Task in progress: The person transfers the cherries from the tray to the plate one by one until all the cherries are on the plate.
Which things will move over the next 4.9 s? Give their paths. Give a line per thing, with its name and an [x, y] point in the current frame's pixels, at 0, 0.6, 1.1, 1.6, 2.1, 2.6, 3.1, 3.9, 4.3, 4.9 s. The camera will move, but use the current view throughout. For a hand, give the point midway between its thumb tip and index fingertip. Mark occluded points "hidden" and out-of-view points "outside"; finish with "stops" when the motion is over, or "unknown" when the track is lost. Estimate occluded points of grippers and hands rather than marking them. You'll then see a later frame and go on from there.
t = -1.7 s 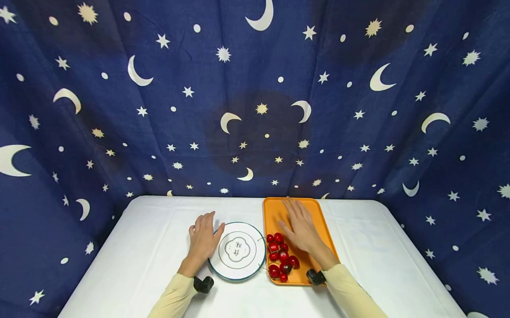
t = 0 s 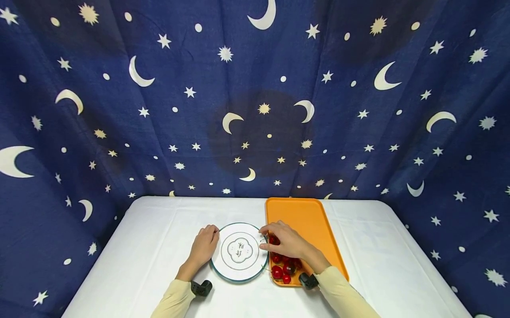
small red cherry: [277, 259] [275, 259] [275, 258] [275, 258] [274, 251] [267, 243] [261, 241] [254, 242] stops

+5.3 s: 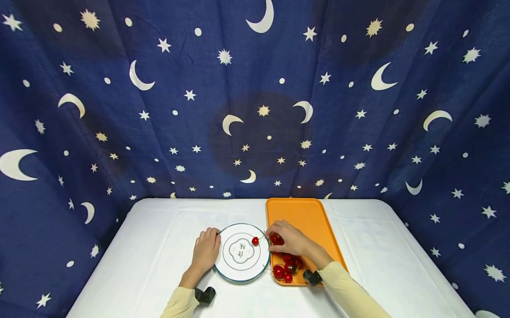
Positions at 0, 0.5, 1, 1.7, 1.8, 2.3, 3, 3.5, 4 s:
small red cherry: [274, 238] [275, 240] [274, 241] [277, 238] [278, 238] [279, 236] [274, 228] [263, 229] [258, 233]
right hand: [276, 245] [277, 250] [276, 251] [279, 235] [279, 231] [278, 226] [279, 222] [273, 223] [268, 223]

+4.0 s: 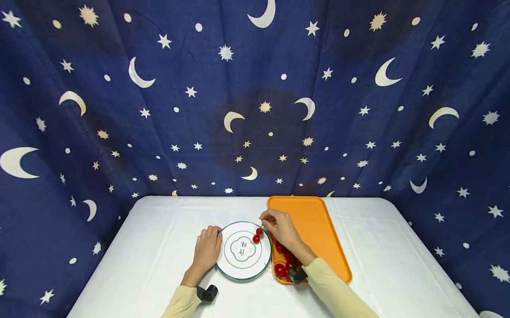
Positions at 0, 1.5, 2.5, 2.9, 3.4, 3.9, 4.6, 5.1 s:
large red cherry: [280, 247] [280, 247] [281, 247] [280, 247] [279, 244] [279, 243] [277, 239] [272, 231]
right hand: [269, 222] [282, 225] [286, 247] [287, 248] [288, 245] [288, 244] [286, 239] [278, 231]

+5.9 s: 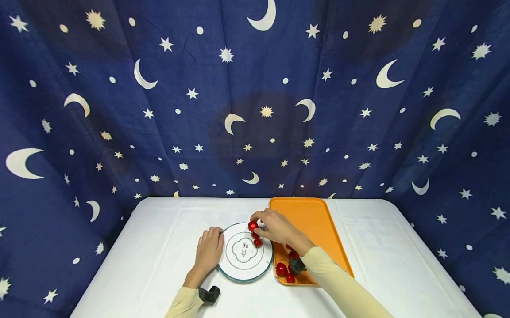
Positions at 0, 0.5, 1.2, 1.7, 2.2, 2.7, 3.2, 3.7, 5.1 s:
large red cherry: [253, 226] [247, 232] [250, 236] stops
pair of red cherries: [292, 244] [292, 244] [292, 244] [292, 244] [292, 244] [292, 244] [292, 244] [294, 243] [287, 225]
right hand: [260, 228] [255, 234] [257, 237] [257, 236] [267, 225] [290, 223] [300, 233] [300, 243] [294, 228]

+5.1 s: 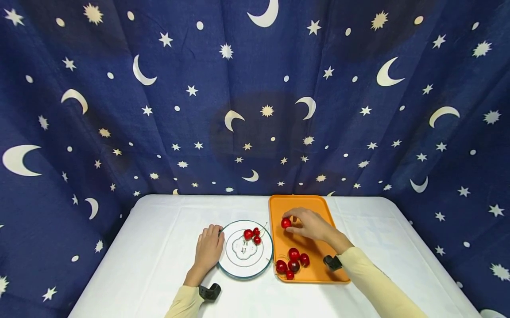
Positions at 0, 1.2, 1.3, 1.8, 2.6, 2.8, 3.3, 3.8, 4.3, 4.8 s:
pair of red cherries: [286, 223] [264, 229] [263, 232] [264, 235] [263, 241] stops
right hand: [293, 225] [271, 233] [270, 234] [271, 238] [268, 245] [268, 245] [268, 246] [277, 237] [278, 249] [278, 264]

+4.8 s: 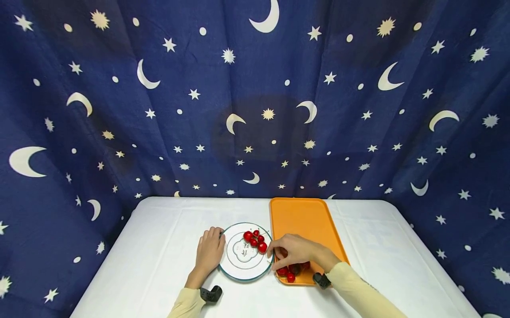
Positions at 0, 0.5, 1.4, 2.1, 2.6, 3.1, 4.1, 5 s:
large dark red cherry: [282, 271] [281, 271] hidden hidden [279, 247] [276, 242] [266, 248] [262, 250]
right hand: [279, 266] [278, 267] [278, 262] [282, 252] [285, 242] [285, 237] [278, 240] [279, 243]

